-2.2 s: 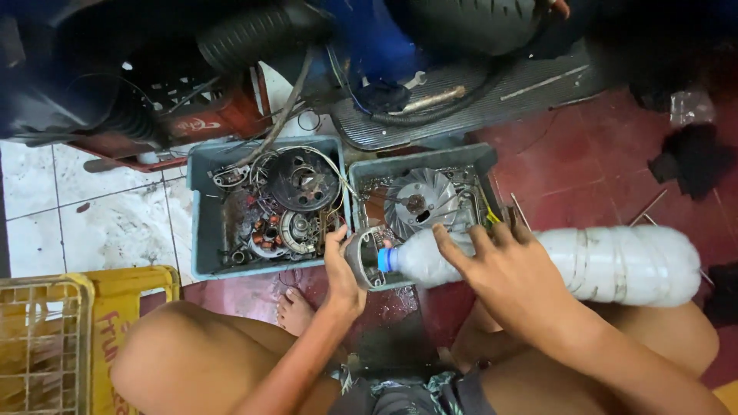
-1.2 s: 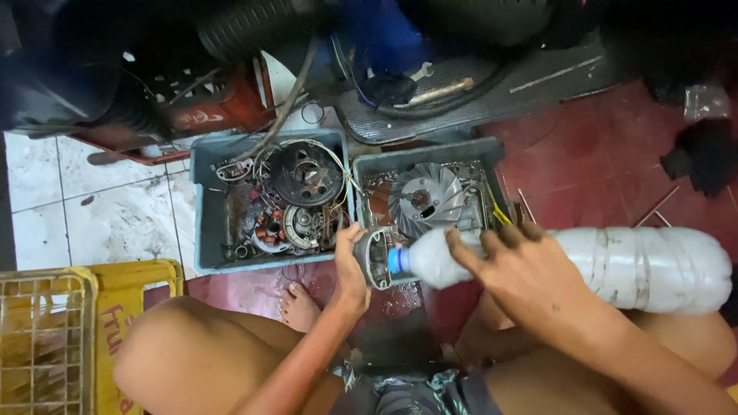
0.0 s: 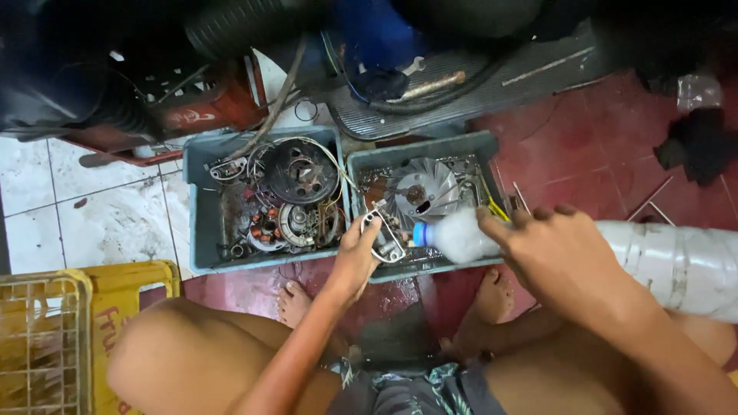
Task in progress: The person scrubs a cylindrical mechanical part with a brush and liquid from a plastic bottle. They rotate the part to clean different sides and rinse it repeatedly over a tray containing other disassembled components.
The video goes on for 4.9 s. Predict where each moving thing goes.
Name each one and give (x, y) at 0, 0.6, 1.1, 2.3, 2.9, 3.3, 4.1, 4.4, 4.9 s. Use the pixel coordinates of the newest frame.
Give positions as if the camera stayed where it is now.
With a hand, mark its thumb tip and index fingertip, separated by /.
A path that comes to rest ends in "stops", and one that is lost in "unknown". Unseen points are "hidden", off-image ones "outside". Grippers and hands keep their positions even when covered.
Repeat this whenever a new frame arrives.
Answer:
clear plastic bottle with blue cap: (597, 259) (598, 263) (592, 258) (551, 154) stops
rounded silver metal engine cover: (384, 239) (384, 235) (384, 247) (364, 231) (369, 240) (367, 240) (372, 210) (386, 206) (376, 206)
wooden brush with black-tipped handle: hidden hidden hidden (446, 243) (445, 238) (475, 232) (434, 262) (423, 263) (421, 262)
left hand: (379, 220)/(388, 219) (369, 208)/(400, 216) (379, 220)/(403, 232) (346, 198)/(373, 207) (352, 209)/(376, 213) (354, 206)/(381, 211) (353, 213)/(369, 188) (361, 188)/(379, 185) (347, 183)/(370, 188)
right hand: (525, 240)/(482, 206) (497, 264)/(477, 215) (506, 266)/(492, 211) (436, 225)/(442, 222) (438, 243)/(437, 247) (463, 242)/(443, 223) (412, 273)/(411, 241) (402, 268)/(401, 257) (400, 267)/(394, 256)

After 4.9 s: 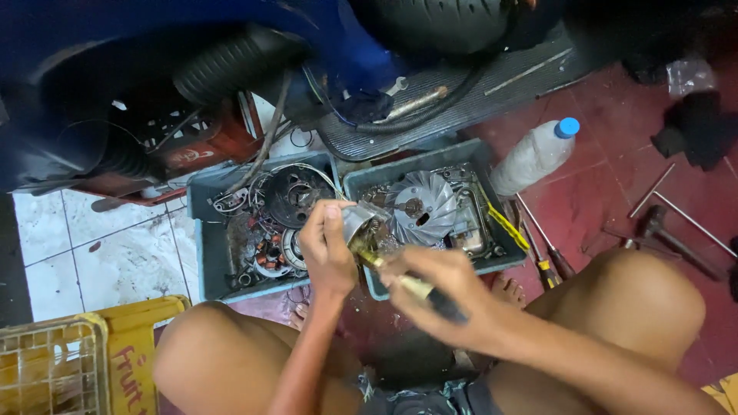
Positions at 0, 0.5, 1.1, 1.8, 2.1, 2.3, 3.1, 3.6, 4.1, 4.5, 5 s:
rounded silver metal engine cover: (363, 227) (355, 227) (351, 227) (357, 231) (354, 230) (346, 225) (347, 227) (341, 234) (353, 206) (354, 210) (362, 217)
wooden brush with black-tipped handle: (406, 280) (403, 282) (414, 277) (394, 296) (389, 299) (399, 286) (407, 272) (403, 285) (418, 272) (428, 243) (426, 244)
left hand: (332, 209)/(358, 210) (313, 216)/(350, 212) (305, 218)/(345, 212) (323, 220)/(353, 216) (312, 218)/(351, 219) (302, 216)/(349, 211) (295, 207)/(348, 211) (301, 210)/(335, 219) (319, 185)/(371, 182) (325, 187)/(365, 182) (347, 194)/(366, 190)
right hand: (385, 287)/(379, 276) (381, 288)/(384, 287) (400, 283)/(395, 280) (383, 303)/(381, 294) (383, 310)/(377, 301) (391, 293)/(382, 293) (392, 280)/(389, 268) (387, 298)/(386, 292) (411, 285)/(401, 270) (419, 246)/(412, 252) (409, 243)/(405, 244)

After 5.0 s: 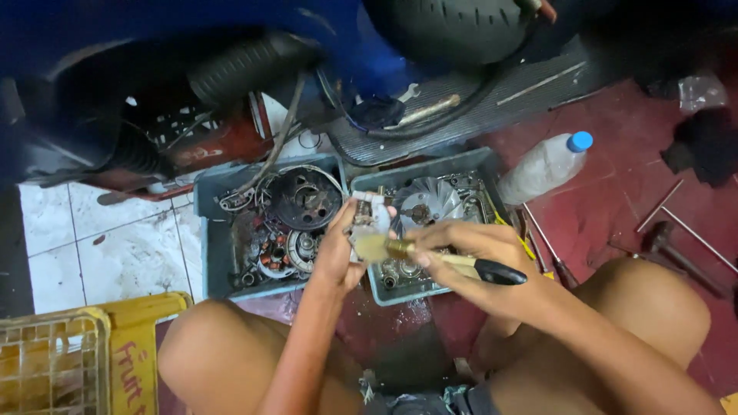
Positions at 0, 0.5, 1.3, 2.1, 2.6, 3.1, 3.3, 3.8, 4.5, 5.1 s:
rounded silver metal engine cover: (369, 224) (373, 234) (359, 252) (370, 245) (367, 247) (361, 238) (360, 235) (349, 236) stops
wooden brush with black-tipped handle: (438, 258) (443, 262) (456, 286) (451, 293) (443, 283) (420, 330) (420, 309) (418, 304) (413, 307) (427, 325)
left hand: (354, 200)/(374, 197) (367, 193)/(396, 217) (358, 228)/(392, 239) (359, 210)/(357, 218) (359, 210)/(395, 223) (340, 213)/(371, 209) (328, 211)/(367, 211) (314, 218)/(354, 215) (316, 219)/(355, 211) (320, 219)/(363, 215)
right hand: (422, 257)/(417, 257) (418, 266)/(419, 277) (445, 302)/(432, 293) (431, 294)/(418, 299) (445, 293)/(445, 304) (410, 343)/(402, 337) (414, 322)/(404, 307) (410, 305)/(398, 306) (404, 320)/(401, 316) (411, 339)/(405, 333)

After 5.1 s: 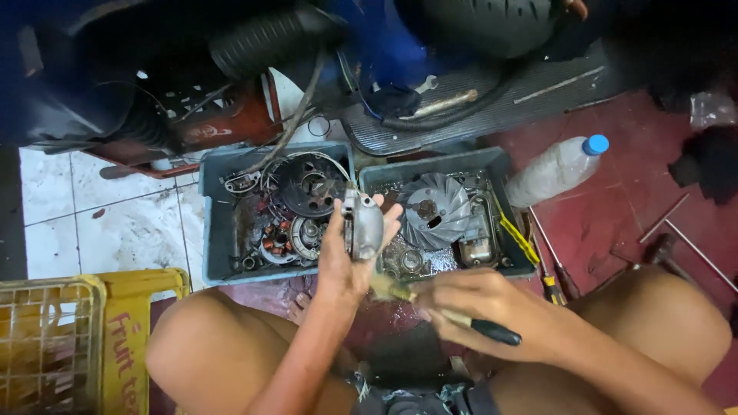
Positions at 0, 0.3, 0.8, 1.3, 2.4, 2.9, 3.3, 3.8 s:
rounded silver metal engine cover: (364, 226) (373, 238) (382, 248) (389, 250) (395, 248) (391, 252) (390, 252) (385, 239)
wooden brush with black-tipped handle: (444, 311) (441, 305) (489, 249) (492, 241) (495, 253) (509, 258) (494, 267) (490, 273)
left hand: (335, 202)/(377, 202) (359, 208)/(380, 207) (374, 207)/(401, 235) (381, 213)/(411, 244) (395, 211)/(415, 234) (394, 216)/(410, 243) (385, 208)/(419, 246) (382, 207)/(411, 222)
right hand: (428, 324)/(420, 319) (432, 320)/(424, 303) (476, 251)/(473, 260) (472, 242)/(467, 246) (479, 247)/(468, 255) (485, 257)/(479, 257) (471, 274)/(462, 268) (473, 287)/(470, 278)

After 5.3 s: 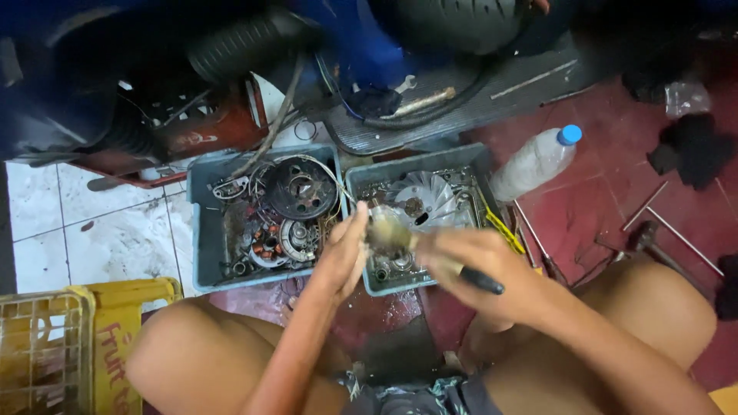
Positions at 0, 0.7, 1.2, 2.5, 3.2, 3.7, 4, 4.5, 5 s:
rounded silver metal engine cover: (386, 231) (374, 218) (378, 210) (375, 200) (380, 204) (380, 202) (379, 200) (381, 202) (386, 215)
wooden brush with black-tipped handle: (437, 258) (415, 281) (417, 272) (429, 278) (446, 234) (444, 243) (446, 240) (448, 236) (463, 227)
left hand: (370, 196)/(373, 213) (310, 194)/(356, 205) (310, 205)/(366, 206) (284, 222)/(355, 203) (295, 229)/(367, 203) (294, 223)/(357, 198) (293, 221)/(355, 195) (291, 225)/(366, 209) (308, 225)/(374, 206)
right hand: (422, 265)/(432, 270) (415, 292)/(416, 294) (407, 277)/(413, 285) (417, 288)/(402, 284) (436, 239)/(425, 232) (442, 263)/(431, 243) (438, 253)/(428, 235) (442, 265)/(439, 258) (445, 241)/(444, 231)

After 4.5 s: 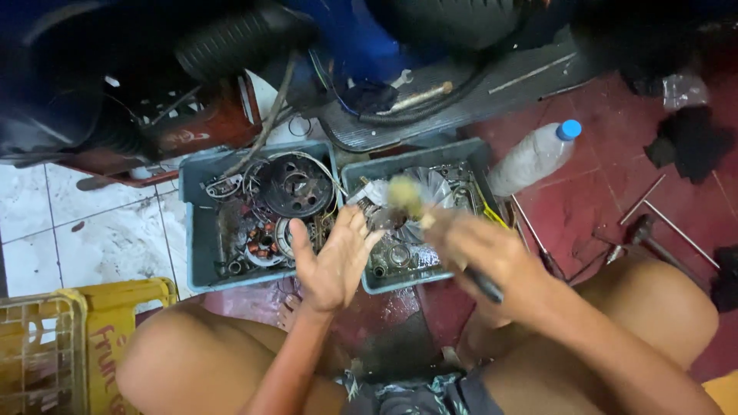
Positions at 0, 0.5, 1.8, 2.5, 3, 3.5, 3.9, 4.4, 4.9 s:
rounded silver metal engine cover: (376, 203) (380, 216) (382, 232) (383, 265) (381, 269) stops
wooden brush with black-tipped handle: (445, 239) (460, 230) (457, 261) (445, 270) (441, 284) (436, 276) (435, 279) (440, 270) (439, 273)
left hand: (283, 228)/(360, 210) (301, 228)/(369, 206) (355, 200)/(370, 195) (362, 219)/(361, 238) (364, 222)/(363, 239) (357, 223)/(369, 260) (356, 223)/(365, 261) (366, 225)/(376, 244) (366, 224)/(369, 243)
right hand: (440, 269)/(436, 262) (442, 244)/(441, 233) (440, 263)/(444, 268) (432, 277)/(431, 281) (432, 304)/(428, 307) (436, 294)/(409, 295) (417, 290)/(410, 290) (416, 281)/(433, 288) (420, 285)/(431, 291)

